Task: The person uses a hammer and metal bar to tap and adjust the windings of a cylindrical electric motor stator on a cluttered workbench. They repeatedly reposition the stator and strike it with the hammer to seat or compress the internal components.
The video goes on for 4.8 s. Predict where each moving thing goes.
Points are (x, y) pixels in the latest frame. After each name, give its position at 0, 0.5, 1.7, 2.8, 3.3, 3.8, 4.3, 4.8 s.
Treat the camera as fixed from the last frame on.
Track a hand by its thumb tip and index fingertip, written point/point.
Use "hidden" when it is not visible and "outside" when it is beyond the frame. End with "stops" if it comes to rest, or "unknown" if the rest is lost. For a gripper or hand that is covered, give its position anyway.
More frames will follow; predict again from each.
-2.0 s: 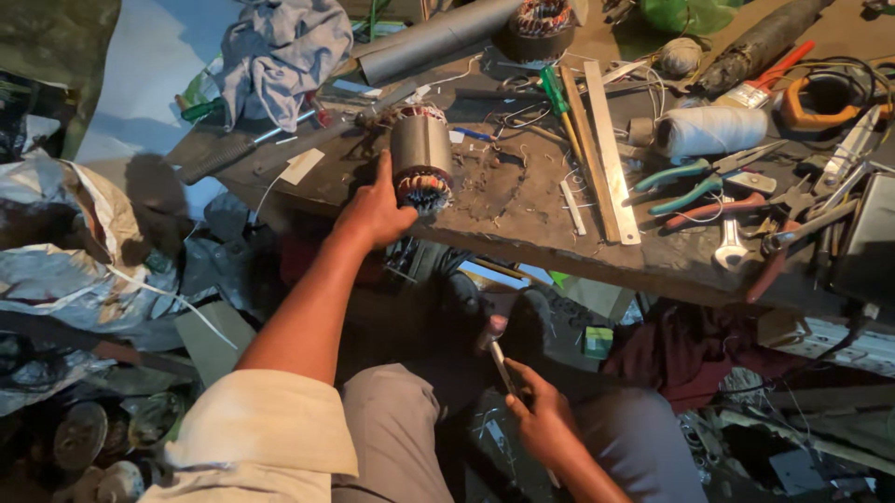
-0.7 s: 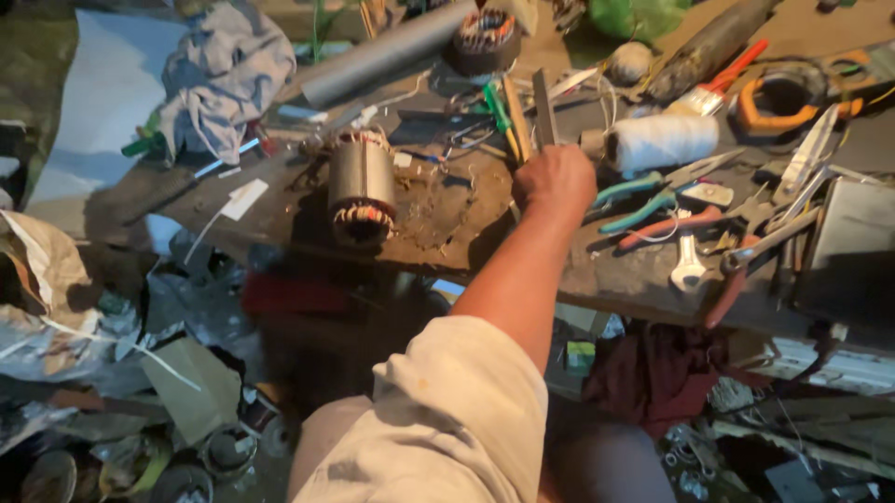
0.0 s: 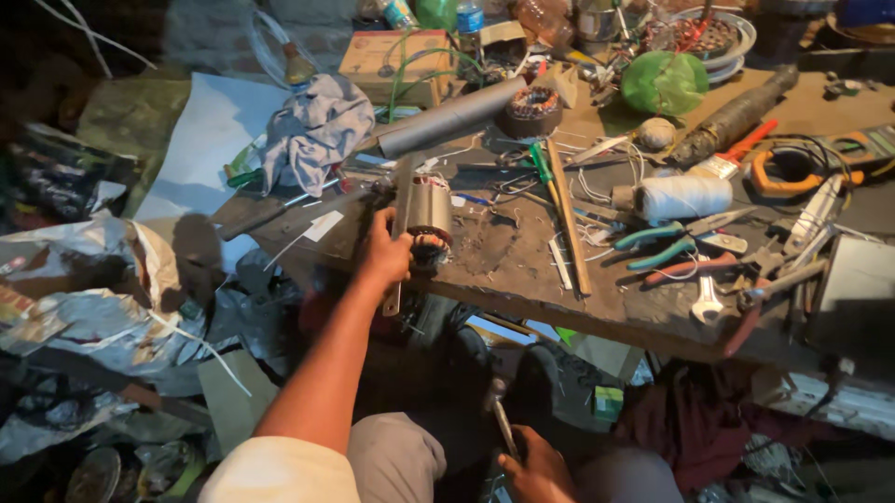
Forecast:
cylindrical steel motor stator with copper windings: (429, 214) (429, 216) (402, 225) (321, 235) stops
red-faced hammer with steel shaft and black grip: (505, 426) (505, 429) (499, 434) (464, 452) (462, 430) (420, 314) (404, 311) (424, 370)
flat shiny metal bar with end hole: (399, 235) (400, 238) (385, 239) (376, 347) (387, 326) (393, 321) (393, 318) (365, 347)
left hand: (408, 236)/(397, 215) (408, 250)/(395, 221) (394, 259)/(392, 242) (389, 350)/(397, 364) (396, 327)/(406, 340) (397, 322)/(403, 331) (396, 321)/(400, 333) (372, 349)/(375, 363)
right hand: (500, 457)/(513, 427) (497, 457)/(512, 428) (495, 458)/(504, 422) (451, 464)/(457, 437) (450, 444)/(459, 412) (430, 359)/(417, 305) (405, 344)/(393, 298) (428, 391)/(425, 345)

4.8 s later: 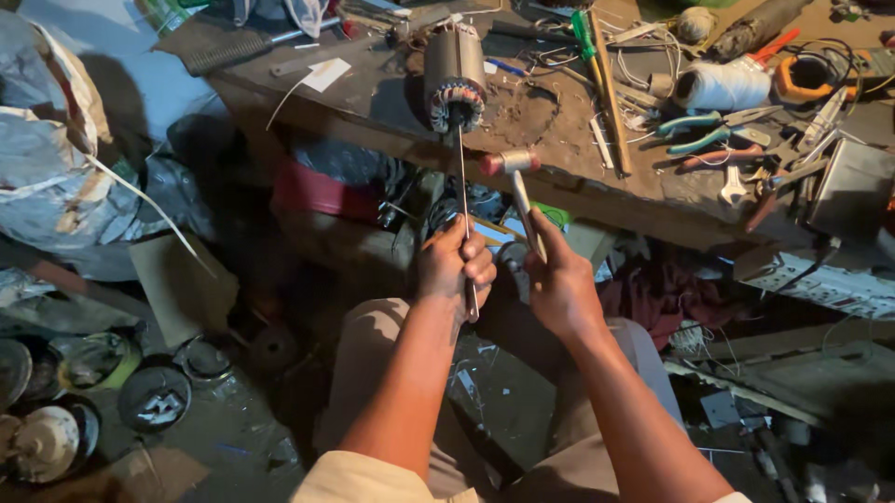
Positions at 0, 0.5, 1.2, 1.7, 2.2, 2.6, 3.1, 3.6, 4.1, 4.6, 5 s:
red-faced hammer with steel shaft and black grip: (533, 235) (538, 247) (526, 213) (533, 231) (538, 222) (516, 175) (524, 205) (532, 240) (498, 203) (513, 211) (519, 248)
flat shiny metal bar with end hole: (464, 212) (463, 208) (467, 207) (470, 213) (454, 202) (457, 196) (457, 188) (458, 193) (452, 200) stops
left hand: (460, 218)/(467, 231) (459, 206)/(464, 221) (459, 213)/(466, 225) (463, 217)/(471, 233) (453, 203)/(460, 217) (449, 202)/(453, 217) (457, 189)/(462, 204) (452, 190)/(461, 208) (445, 194)/(452, 209) (445, 199)/(453, 222) (450, 205)/(459, 218)
right hand: (534, 255)/(538, 210) (538, 267)/(543, 223) (525, 237)/(530, 190) (535, 260)/(539, 213) (540, 249)/(545, 198) (505, 219)/(509, 170) (525, 238)/(523, 185) (538, 268)/(538, 216) (501, 211)/(502, 164) (513, 238)/(521, 184) (521, 270)/(525, 224)

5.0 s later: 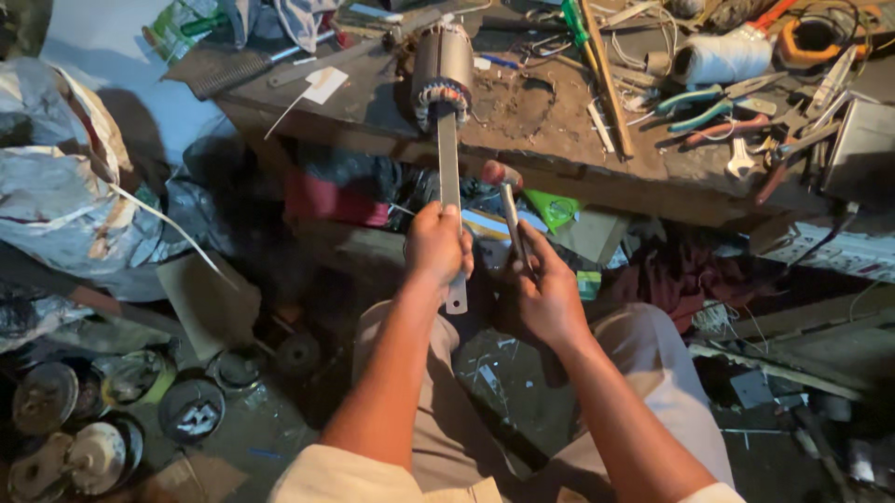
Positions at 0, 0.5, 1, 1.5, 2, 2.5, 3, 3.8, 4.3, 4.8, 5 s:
cylindrical steel motor stator with copper windings: (443, 75) (443, 75) (468, 80) (499, 93) (475, 81) (475, 81) (475, 81) (475, 81) (451, 81) (446, 99) (445, 104)
red-faced hammer with steel shaft and black grip: (519, 245) (552, 277) (568, 294) (567, 297) (578, 292) (567, 283) (559, 299) (573, 239) (661, 95) (651, 115) (651, 115)
flat shiny metal bar with end hole: (452, 204) (559, 330) (579, 334) (577, 328) (585, 329) (506, 289) (474, 220) (583, 278) (604, 191) (622, 113) (633, 153)
left hand: (448, 205)/(458, 218) (540, 328)/(527, 337) (455, 130)/(430, 70) (481, 132)/(515, 71) (489, 161)/(475, 101) (512, 314)/(524, 330) (468, 229)/(480, 246) (550, 302)/(538, 306) (507, 100)/(488, 53) (478, 144)/(484, 82) (472, 135)/(489, 95)
right hand: (523, 266)/(524, 220) (564, 282)/(540, 307) (580, 302)/(567, 331) (573, 304)/(568, 335) (585, 297)/(578, 328) (567, 277)/(560, 254) (536, 299)/(549, 263) (570, 242)/(562, 236) (664, 104)/(655, 97) (594, 132)/(596, 113) (539, 164)/(531, 141)

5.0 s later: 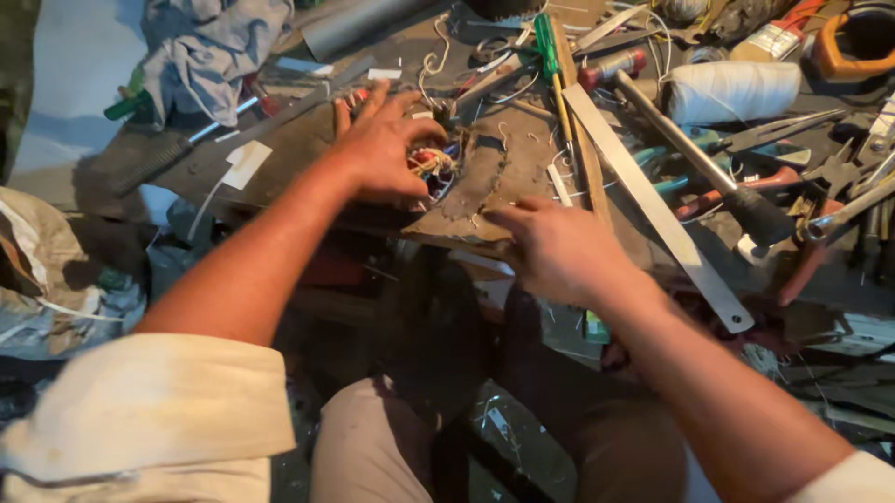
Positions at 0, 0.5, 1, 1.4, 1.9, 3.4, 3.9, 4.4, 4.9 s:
cylindrical steel motor stator with copper windings: (399, 151) (396, 151) (405, 147) (408, 138) (420, 152) stops
left hand: (425, 200)/(444, 140) (412, 175)/(426, 128) (413, 136)/(427, 127) (415, 128)/(427, 119) (436, 169)/(437, 144) (468, 135)/(440, 132) stops
right hand: (505, 247)/(494, 210) (451, 236)/(457, 199) (461, 220)/(482, 209) (461, 216)/(475, 207) (452, 230)/(454, 202) (415, 240)/(431, 209) (415, 240)/(430, 213) (416, 248)/(428, 213) (440, 231)/(451, 231)

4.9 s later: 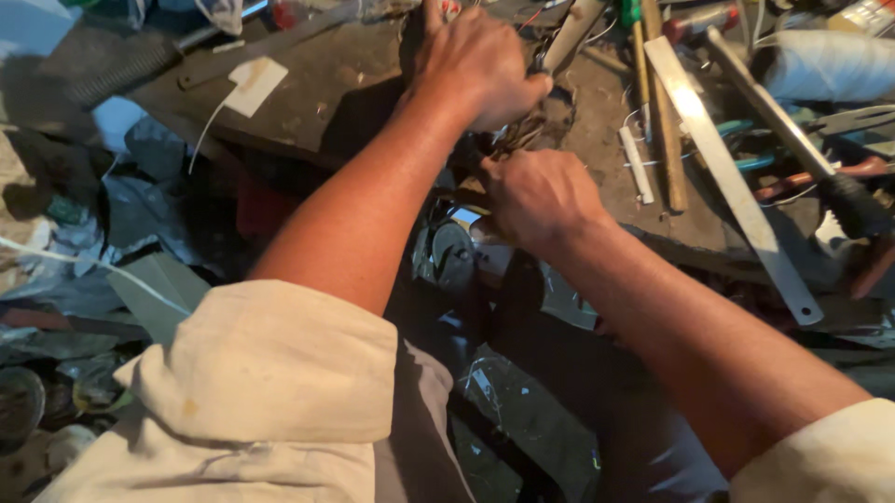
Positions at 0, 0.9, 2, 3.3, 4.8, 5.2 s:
cylindrical steel motor stator with copper windings: (475, 81) (484, 73) (434, 107) (465, 106) (457, 74) (460, 78)
left hand: (548, 80)/(503, 65) (542, 71)/(502, 53) (368, 85)/(345, 123) (498, 129)/(485, 63) (460, 77)/outside (458, 88)/outside
right hand: (498, 191)/(509, 191) (488, 208)/(489, 163) (503, 377)/(508, 320) (516, 386)/(518, 353) (507, 386)/(507, 353) (509, 389)/(507, 358)

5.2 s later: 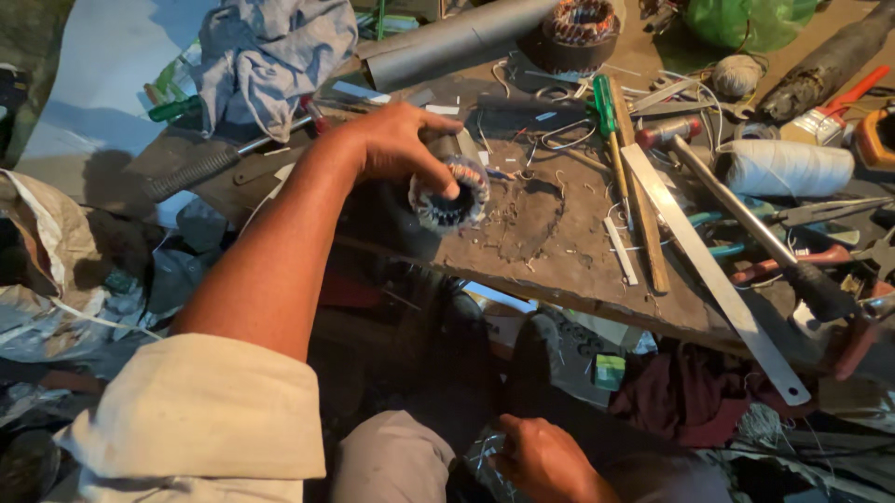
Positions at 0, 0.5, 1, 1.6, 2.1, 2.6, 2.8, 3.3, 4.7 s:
cylindrical steel motor stator with copper windings: (447, 187) (427, 193) (440, 202) (433, 188) (434, 185) (437, 181) (436, 186) (433, 186) (441, 172)
long wooden stick: (640, 187) (640, 187) (640, 187) (640, 187) (640, 187) (640, 187) (640, 187) (640, 187) (569, 313)
left hand: (444, 197)/(457, 126) (442, 231)/(431, 142) (421, 208)/(459, 159) (416, 172)/(457, 156) (411, 181)/(456, 153) (417, 185)/(459, 150) (412, 185)/(455, 148) (413, 179)/(451, 145) (434, 160)/(465, 135)
right hand: (495, 459)/(495, 428) (492, 462)/(498, 436) (495, 462)/(501, 436) (490, 460)/(497, 430) (487, 461)/(491, 432) (486, 461)/(491, 428) (481, 461)/(488, 431) (634, 239)/(650, 214) (664, 395)/(626, 324)

